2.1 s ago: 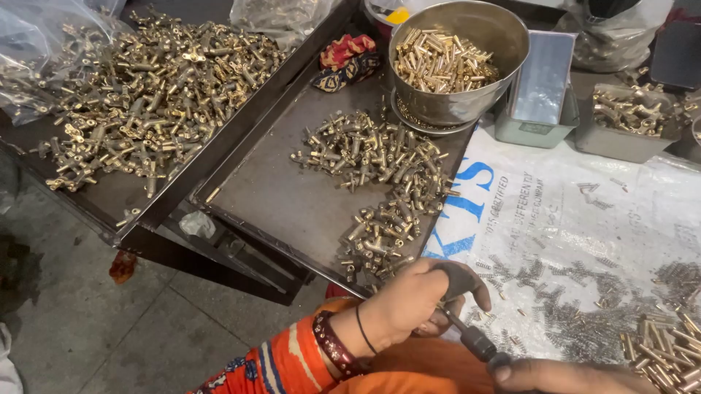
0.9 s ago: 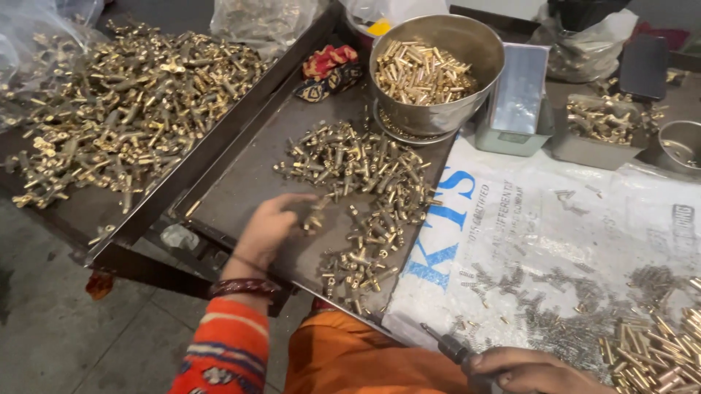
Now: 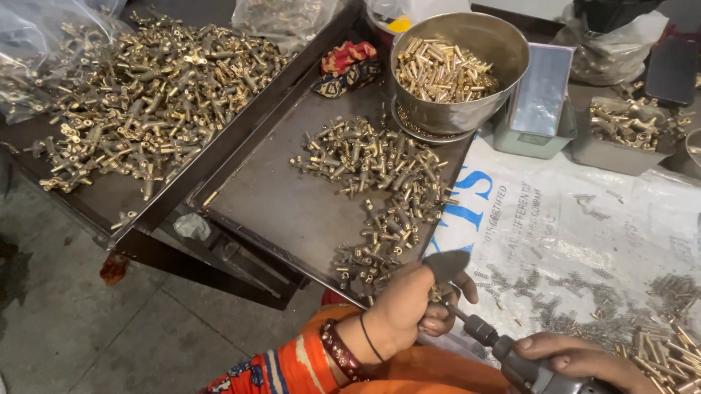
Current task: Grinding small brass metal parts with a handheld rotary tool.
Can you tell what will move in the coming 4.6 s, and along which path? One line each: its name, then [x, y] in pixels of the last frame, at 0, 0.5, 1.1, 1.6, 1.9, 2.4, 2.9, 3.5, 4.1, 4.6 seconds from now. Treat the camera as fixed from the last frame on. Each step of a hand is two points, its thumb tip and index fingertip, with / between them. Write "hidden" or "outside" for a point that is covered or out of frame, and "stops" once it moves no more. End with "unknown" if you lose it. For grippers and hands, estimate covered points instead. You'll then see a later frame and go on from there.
gray handheld rotary tool: [542, 379] [511, 375] [504, 380] [512, 386] [512, 384] [539, 386] [513, 383] [504, 385] outside outside
handful of brass fittings: [438, 295] [440, 304] [295, 178] hidden hidden hidden hidden hidden hidden hidden
handful of brass fittings: hidden hidden hidden [355, 218] [376, 263] [438, 301] [437, 301] [437, 316] hidden hidden
left hand: [459, 262]/[466, 299] [454, 281]/[475, 302] [266, 154]/[286, 126] [340, 232]/[350, 213] [381, 246]/[397, 239] [456, 268]/[459, 307] [441, 279]/[464, 301] [454, 290]/[471, 312] [381, 269]/[396, 245] [371, 260]/[396, 244]
right hand: [589, 378]/[553, 357] [552, 392]/[538, 385] outside/[529, 379] outside/[521, 378] [543, 391]/[512, 374] [572, 386]/[542, 361] outside/[533, 384] outside outside/[519, 383] outside/[509, 388]

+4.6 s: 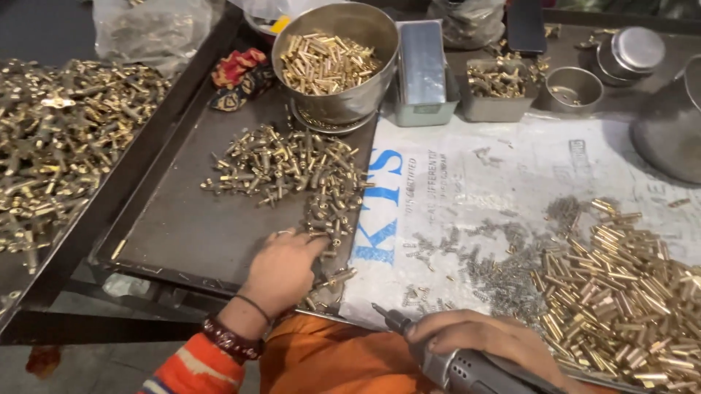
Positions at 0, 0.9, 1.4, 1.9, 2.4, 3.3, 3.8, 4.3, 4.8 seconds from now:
gray handheld rotary tool: [460, 368] [481, 341] [471, 354] [461, 357] [469, 344] [460, 329] [479, 320] [498, 303] [502, 291]
handful of brass fittings: [318, 254] [361, 293] [360, 293] [360, 305] hidden hidden hidden hidden hidden
handful of brass fittings: hidden hidden hidden hidden hidden [272, 227] [349, 290] [346, 294] [353, 307]
left hand: [300, 262]/[323, 240] [364, 253]/[376, 281] [363, 256]/[380, 285] [364, 273]/[386, 282] [221, 228]/[226, 211] [272, 235]/[276, 212] [353, 258]/[372, 289] [343, 253]/[374, 284] [352, 282]/[383, 271]
right hand: [452, 373]/[436, 349] [507, 334]/[473, 316] [492, 347]/[463, 332] [482, 357]/[454, 340] [492, 345]/[461, 330] [475, 327]/[457, 320] [497, 317]/[469, 296] [487, 327]/[475, 276] [491, 291]/[456, 262]

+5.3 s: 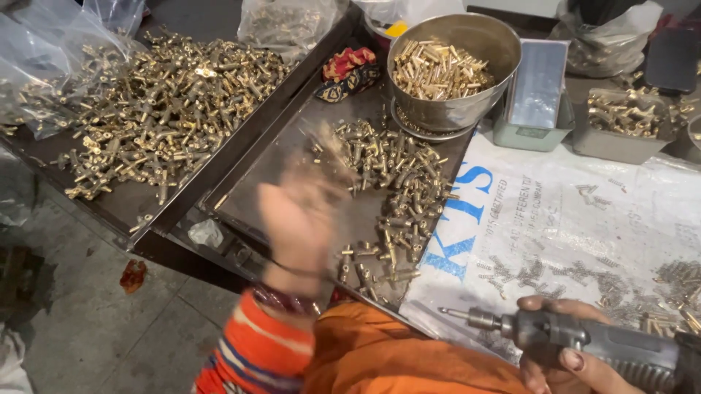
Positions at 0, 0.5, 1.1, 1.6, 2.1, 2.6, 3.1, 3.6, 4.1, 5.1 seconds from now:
gray handheld rotary tool: [600, 346] [589, 347] [563, 344] [564, 349] [586, 357] [593, 342] [593, 342] [597, 343] [579, 341] [592, 358]
handful of brass fittings: hidden [352, 250] [371, 250] [389, 250] [442, 286] [441, 282] [441, 285] [449, 292] hidden hidden
left hand: [288, 148]/[324, 139] [344, 260]/[347, 246] [351, 240]/[341, 234] [397, 222]/[406, 227] [452, 261]/[458, 289] [443, 243]/[462, 272] [443, 257]/[466, 270] [447, 276]/[472, 280] [358, 253]/[372, 227] [451, 256]/[465, 290]
right hand: [563, 356]/[556, 303] [557, 348]/[554, 316] [530, 359]/[532, 316] [529, 369]/[532, 315] [543, 367]/[556, 320] [567, 361]/[565, 305] [560, 353]/[562, 303] [567, 359]/[566, 310] [544, 360]/[548, 310] [550, 371]/[568, 318]

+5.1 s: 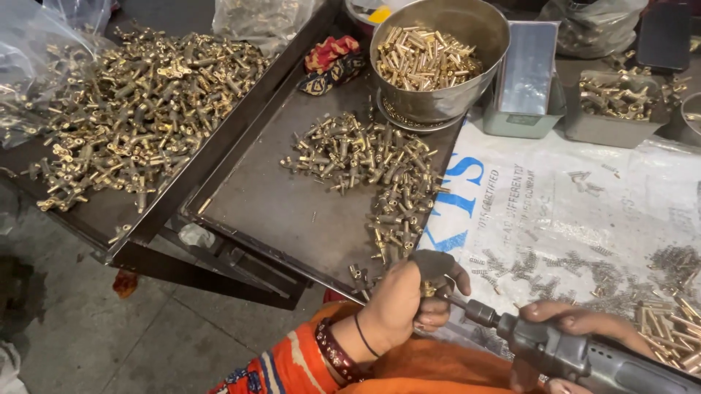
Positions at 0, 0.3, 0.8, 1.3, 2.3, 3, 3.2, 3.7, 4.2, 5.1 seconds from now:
gray handheld rotary tool: [586, 358] [592, 358] [588, 377] [582, 366] [574, 361] [543, 371] [536, 378] [533, 380] [537, 384] [524, 369]
handful of brass fittings: [430, 289] [430, 295] [429, 310] [275, 191] hidden hidden hidden hidden hidden hidden
handful of brass fittings: hidden hidden hidden hidden hidden hidden hidden [359, 282] [359, 282] [322, 251]
left hand: [441, 257]/[456, 292] [442, 254]/[473, 294] [456, 280]/[482, 311] [262, 185]/[287, 155] [444, 263]/[439, 287] [443, 263]/[459, 284] [437, 277]/[457, 280] [434, 263]/[453, 281] [435, 267]/[453, 272] [312, 257]/[320, 236]
right hand: [544, 372]/[561, 317] [552, 373]/[567, 319] [596, 373]/[566, 344] [555, 379]/[559, 330] [541, 369]/[555, 321] [562, 375]/[542, 349] [553, 378]/[535, 356] [548, 379]/[530, 368] outside/[533, 363] [552, 385]/[528, 351]

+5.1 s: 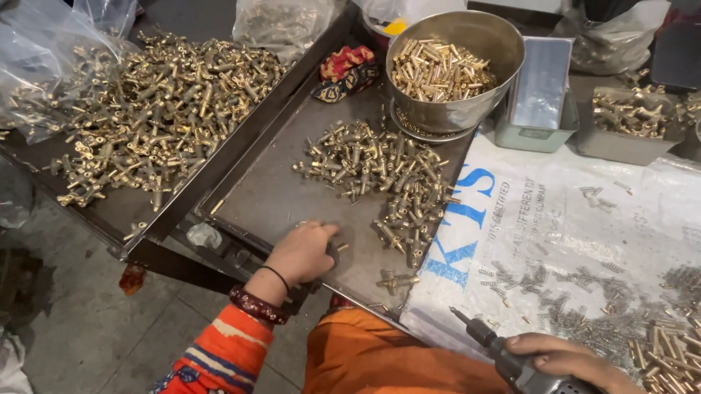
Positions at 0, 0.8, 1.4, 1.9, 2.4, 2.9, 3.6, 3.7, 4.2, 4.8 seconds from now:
gray handheld rotary tool: [532, 378] [556, 384] [542, 391] [516, 382] [546, 391] [543, 391] outside [594, 392] [593, 391] outside
handful of brass fittings: [336, 248] [433, 303] [453, 300] [454, 307] [447, 298] [450, 303] [446, 303] [449, 304] [448, 309] [446, 317]
left hand: [325, 256]/[333, 236] [449, 269]/[446, 283] [463, 265]/[473, 306] [456, 285]/[478, 305] [460, 271]/[477, 307] [463, 273]/[484, 296] [463, 277]/[487, 302] [464, 278]/[489, 303] [467, 281]/[492, 301] [465, 287]/[493, 304]
right hand: outside/[537, 360] [587, 393]/[561, 362] outside/[544, 375] outside outside/[561, 380] outside/[551, 382] outside/[575, 372] [629, 392]/[589, 362] [607, 393]/[588, 356] outside/[573, 375]

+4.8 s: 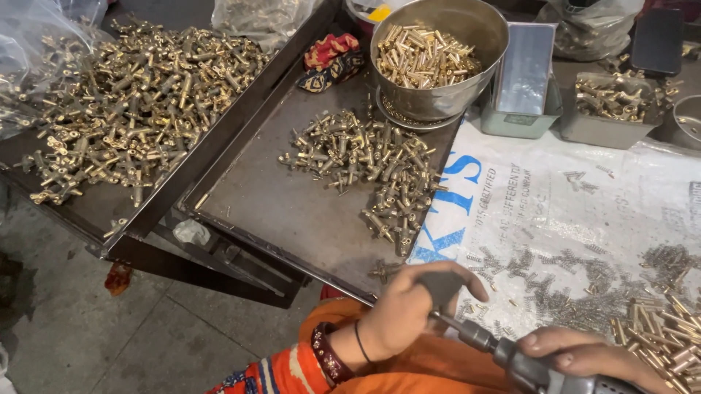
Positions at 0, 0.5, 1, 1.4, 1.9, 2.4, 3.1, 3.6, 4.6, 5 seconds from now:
gray handheld rotary tool: [556, 380] [581, 376] [546, 378] [511, 377] [509, 375] [496, 372] [521, 382] [535, 377] [607, 353] [587, 359]
handful of brass fittings: [432, 312] [430, 298] [432, 305] [437, 303] [432, 310] hidden hidden hidden hidden hidden
handful of brass fittings: hidden hidden hidden [385, 268] [385, 268] [381, 263] [375, 257] [443, 295] [452, 298] hidden
left hand: [451, 279]/[480, 295] [446, 258]/[475, 294] [450, 272]/[477, 292] [455, 279]/[482, 304] [459, 280]/[476, 305] [381, 288]/[393, 256] [376, 257]/[381, 248] [456, 267]/[465, 300] [448, 269]/[471, 275] [433, 254]/[447, 260]
right hand: [581, 388]/[560, 360] [608, 374]/[570, 343] outside/[556, 365] outside/[536, 389] outside/[538, 393] [539, 382]/[522, 386] [545, 385]/[523, 366] [557, 375]/[541, 357] [565, 365]/[574, 314] [544, 374]/[557, 320]

